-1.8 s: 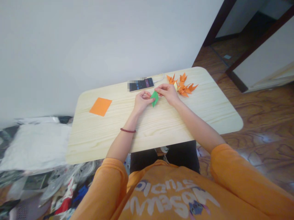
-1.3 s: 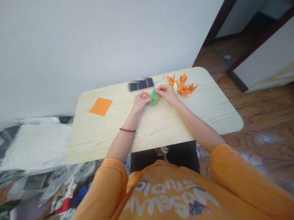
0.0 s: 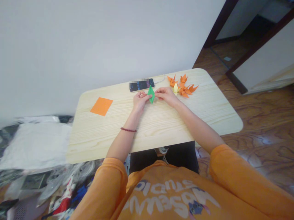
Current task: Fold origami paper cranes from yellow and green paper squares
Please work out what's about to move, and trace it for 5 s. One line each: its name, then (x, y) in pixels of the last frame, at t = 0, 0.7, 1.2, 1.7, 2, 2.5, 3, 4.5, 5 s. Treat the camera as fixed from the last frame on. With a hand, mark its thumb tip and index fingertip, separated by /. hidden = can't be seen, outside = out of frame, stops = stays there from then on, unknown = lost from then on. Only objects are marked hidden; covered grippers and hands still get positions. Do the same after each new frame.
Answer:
left hand: (153, 96)/(145, 95) (151, 93)/(143, 95) (150, 93)/(142, 96) (151, 93)/(142, 95) (149, 91)/(140, 95) (148, 91)/(140, 95) (150, 92)/(142, 94) stops
right hand: (153, 95)/(155, 95) (150, 95)/(153, 97) (150, 96)/(153, 98) (149, 98)/(153, 100) (148, 99)/(152, 100) (149, 97)/(152, 98) (152, 92)/(154, 94) (152, 92)/(155, 94) (150, 96)/(154, 97)

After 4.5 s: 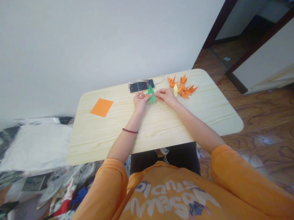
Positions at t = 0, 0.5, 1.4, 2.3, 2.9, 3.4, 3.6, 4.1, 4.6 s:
left hand: (153, 93)/(143, 95) (152, 92)/(143, 93) (151, 94)/(145, 90) (150, 93)/(146, 88) (154, 96)/(150, 94) stops
right hand: (152, 93)/(155, 95) (150, 97)/(154, 98) (153, 92)/(156, 93) (157, 87)/(160, 90) (155, 93)/(155, 94) stops

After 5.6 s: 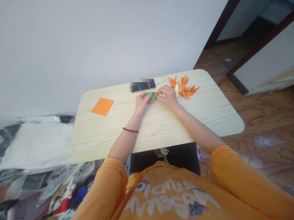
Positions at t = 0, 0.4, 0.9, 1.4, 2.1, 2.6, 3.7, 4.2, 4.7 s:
left hand: (154, 93)/(151, 96) (151, 91)/(150, 94) (151, 91)/(150, 93) (152, 91)/(150, 93) (153, 93)/(150, 91) (153, 93)/(150, 92) (150, 92)/(147, 91) (148, 90)/(145, 89) (152, 95)/(150, 91)

